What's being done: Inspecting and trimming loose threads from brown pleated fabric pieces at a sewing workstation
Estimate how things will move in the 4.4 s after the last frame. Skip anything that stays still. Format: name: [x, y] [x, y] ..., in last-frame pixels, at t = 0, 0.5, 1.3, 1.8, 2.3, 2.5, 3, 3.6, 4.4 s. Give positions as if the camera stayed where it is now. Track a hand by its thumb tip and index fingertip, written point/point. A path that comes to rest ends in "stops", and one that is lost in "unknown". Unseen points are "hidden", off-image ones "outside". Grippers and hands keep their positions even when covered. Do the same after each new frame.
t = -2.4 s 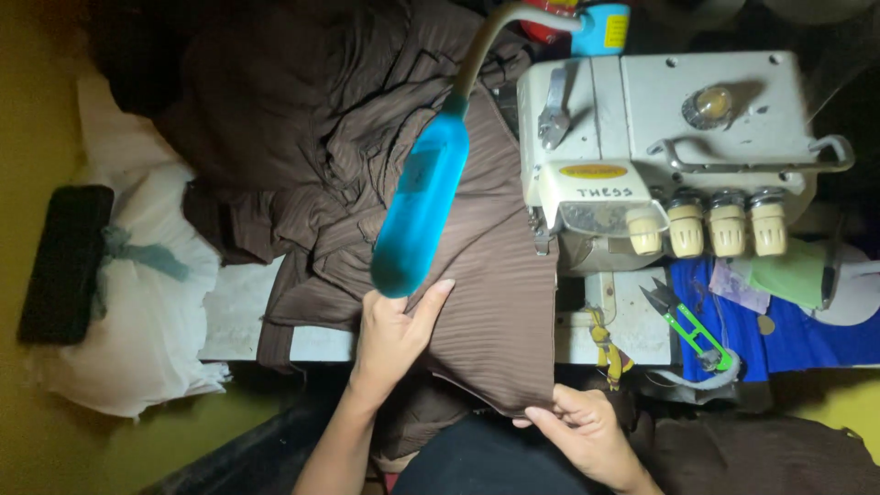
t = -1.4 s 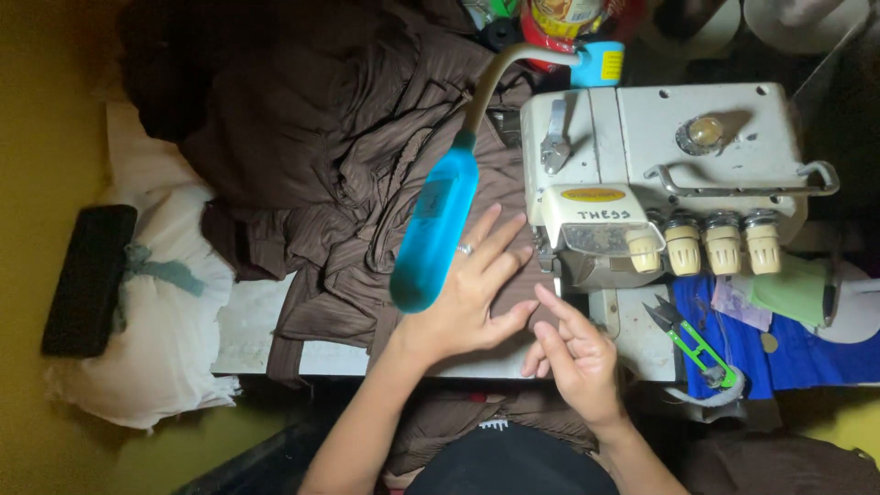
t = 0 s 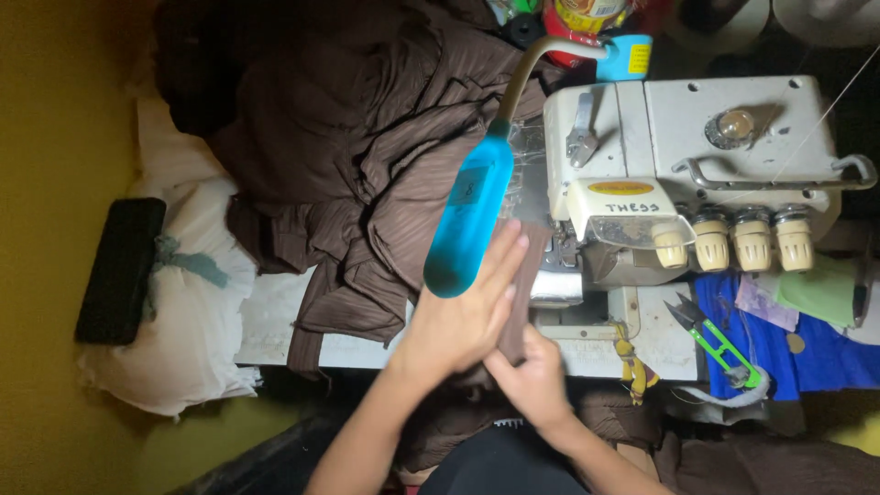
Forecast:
brown ribbed fabric garment: [474, 282] [490, 273] [511, 304] [517, 289] [519, 288] [518, 287] [519, 286] [498, 282] [484, 311]
left hand: [511, 289]/[524, 237] [563, 325]/[572, 266] [547, 327]/[571, 296] [624, 369]/[612, 368] [608, 366]/[631, 363] [606, 364]/[631, 358] [599, 365]/[622, 361] [556, 336]/[514, 329] [469, 211]/[483, 238]
right hand: [485, 347]/[502, 353] [548, 367]/[549, 345] [634, 400]/[640, 371] [635, 392]/[626, 378] [630, 381]/[622, 363] [630, 382]/[624, 360] [658, 397]/[618, 361] [532, 361]/[526, 359] [519, 377]/[518, 385]

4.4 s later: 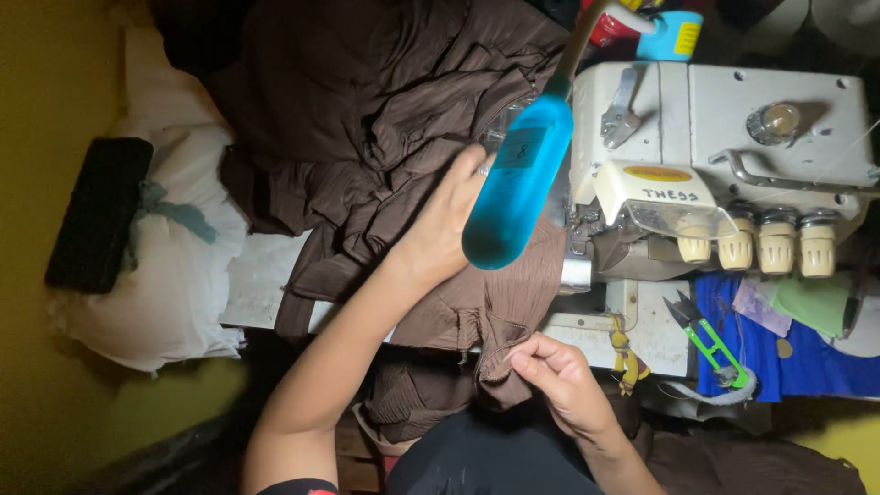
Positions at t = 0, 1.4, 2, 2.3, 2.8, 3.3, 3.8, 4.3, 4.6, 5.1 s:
brown ribbed fabric garment: [488, 289] [468, 229] [462, 221] [456, 221] [511, 260] [523, 258] [514, 253] [509, 267] [511, 262] [525, 260]
left hand: [486, 181]/[497, 212] [523, 280]/[510, 277] [518, 253]/[512, 260] [529, 254]/[530, 247] [531, 225]/[516, 230] [546, 260]/[534, 248] [560, 260]/[569, 239] [579, 290]/[594, 259] [572, 289]/[592, 253] [563, 317]/[583, 297]
right hand: [514, 358]/[512, 366] [582, 283]/[574, 288] [571, 235]/[566, 246] [566, 239]/[559, 238] [577, 289]/[561, 236] [565, 288]/[565, 237] [593, 283]/[603, 252] [573, 313]/[581, 325] [571, 333]/[578, 336] [598, 322]/[584, 322]

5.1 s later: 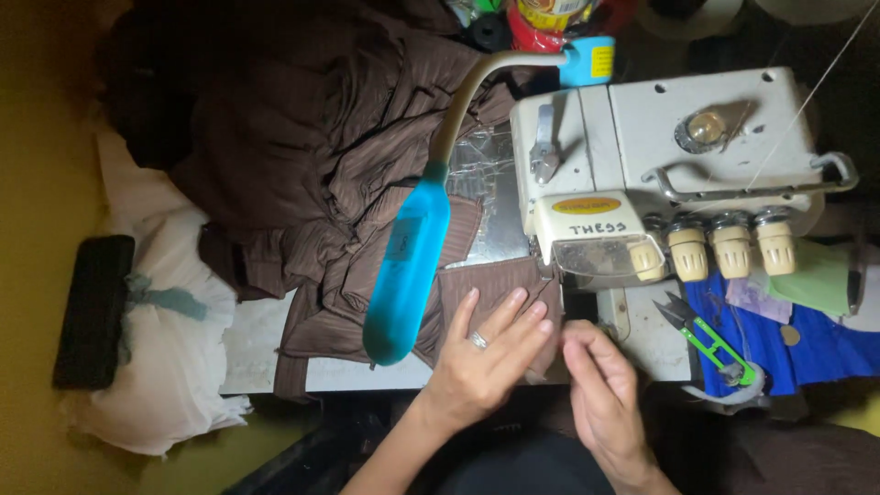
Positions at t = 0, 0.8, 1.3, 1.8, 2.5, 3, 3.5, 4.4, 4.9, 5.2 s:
brown ribbed fabric garment: [488, 296] [498, 306] [498, 311] [500, 302] [494, 323] [494, 321] [495, 327] [497, 323] [496, 295] [481, 263]
left hand: [527, 352]/[546, 329] [539, 377]/[545, 371] [540, 397]/[551, 389] [555, 387]/[540, 380] [440, 360]/[443, 360] [453, 366]/[444, 377] [536, 418]/[554, 393] [547, 428]/[556, 400] [529, 378]/[540, 350] [521, 321]/[535, 297]
right hand: [573, 346]/[560, 347] [535, 402]/[531, 369] [543, 401]/[545, 372] [554, 402]/[551, 375] [567, 379]/[569, 398] [567, 381]/[561, 394] [563, 386]/[562, 385] [566, 391]/[570, 407] [563, 344]/[552, 358] [554, 285]/[554, 334]

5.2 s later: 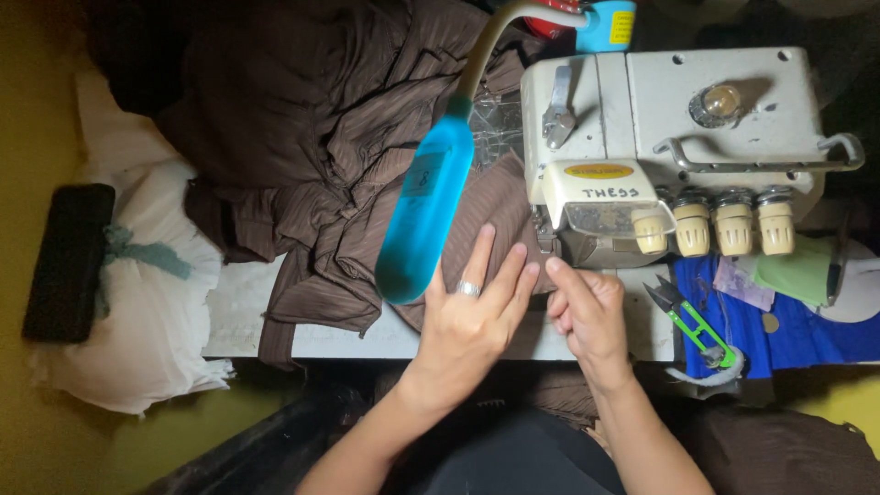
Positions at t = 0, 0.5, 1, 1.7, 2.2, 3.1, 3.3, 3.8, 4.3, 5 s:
brown ribbed fabric garment: [481, 234] [456, 227] [502, 274] [481, 252] [480, 254] [494, 253] [486, 246] [484, 248] [486, 240] [496, 184]
left hand: [520, 292]/[536, 269] [514, 242]/[524, 192] [521, 301]/[516, 255] [547, 312]/[547, 249] [543, 313]/[555, 247] [518, 308]/[536, 287] [512, 313]/[536, 297] [512, 317]/[531, 301] [497, 311]/[535, 306] [472, 204]/[501, 184]
right hand: [552, 262]/[549, 310] [529, 310]/[512, 316] [568, 415]/[595, 415] [571, 352]/[561, 333] [576, 344]/[565, 319] [632, 459]/[604, 421] [665, 447]/[655, 450] [550, 351]/[546, 327] [565, 380]/[578, 384] [535, 333]/[528, 332]

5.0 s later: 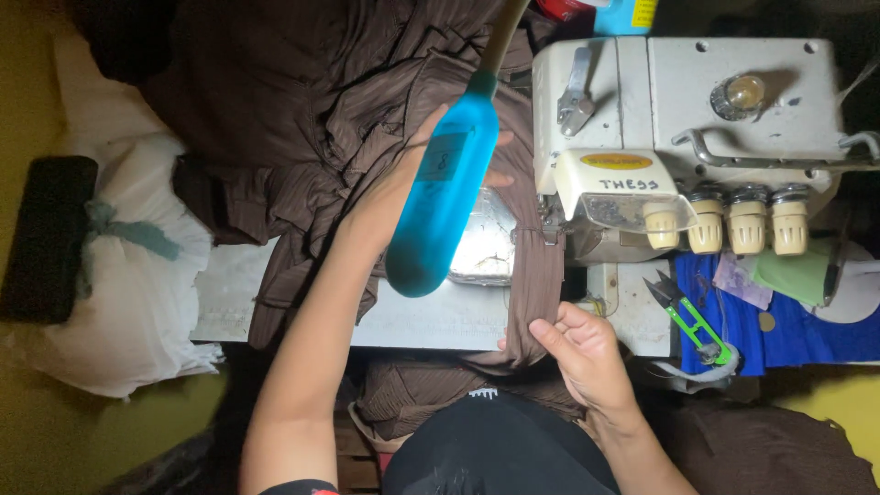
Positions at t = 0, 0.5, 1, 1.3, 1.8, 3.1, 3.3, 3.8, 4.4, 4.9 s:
brown ribbed fabric garment: [502, 172] [506, 185] [512, 191] [503, 155] [514, 149] [525, 184] [524, 169] [515, 160] [435, 138] [431, 112]
left hand: [476, 192]/[508, 172] [463, 305]/[476, 289] [544, 317]/[526, 284] [532, 269]/[513, 224] [502, 192]/[504, 173] [526, 397]/[531, 404] [530, 385]/[521, 349] [543, 321]/[548, 282] [532, 257]/[520, 191] [425, 173]/[419, 124]
right hand: [535, 326]/[528, 325] [518, 384]/[512, 369] [517, 426]/[534, 429] [528, 364]/[530, 370] [520, 335]/[524, 337] [534, 430]/[559, 374] [525, 447]/[537, 422] [530, 372]/[543, 335] [552, 289]/[547, 256] [566, 328]/[560, 306]

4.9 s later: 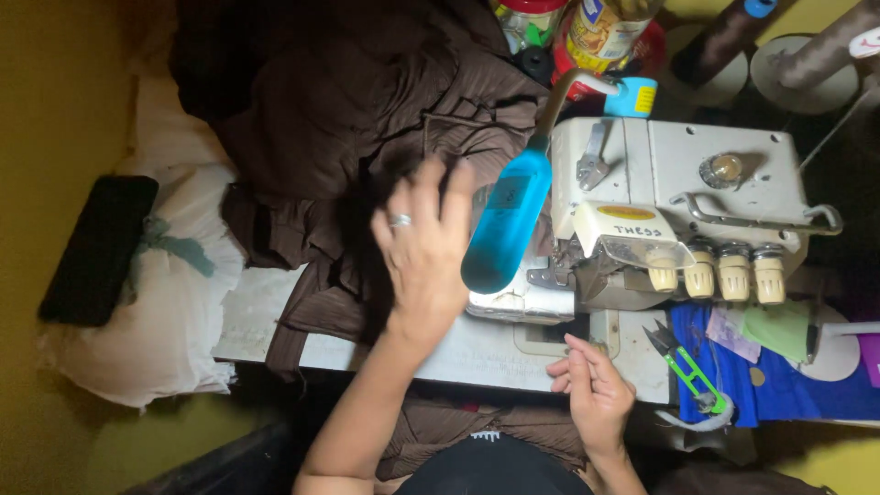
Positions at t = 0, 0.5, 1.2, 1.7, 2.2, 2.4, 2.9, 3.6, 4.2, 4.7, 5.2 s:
brown ribbed fabric garment: [474, 158] [431, 118] [408, 138] stops
brown ribbed fabric strip: hidden hidden hidden hidden hidden hidden outside [580, 453] [624, 440] [535, 357] [535, 361]
left hand: [464, 207]/[464, 167] [319, 36]/outside [497, 421]/[505, 408] [547, 428]/[542, 416] [564, 440]/[570, 430] [573, 453]/[580, 441] outside [443, 400]/[454, 399] [477, 430]/[468, 432] [529, 423]/[515, 350] [546, 388]/[554, 351]
right hand: [573, 359]/[568, 339] [563, 351]/[558, 336] [625, 441]/[609, 438] outside outside outside outside/[637, 494] outside/[698, 475] outside [545, 371]/[531, 354] [555, 373]/[553, 369]

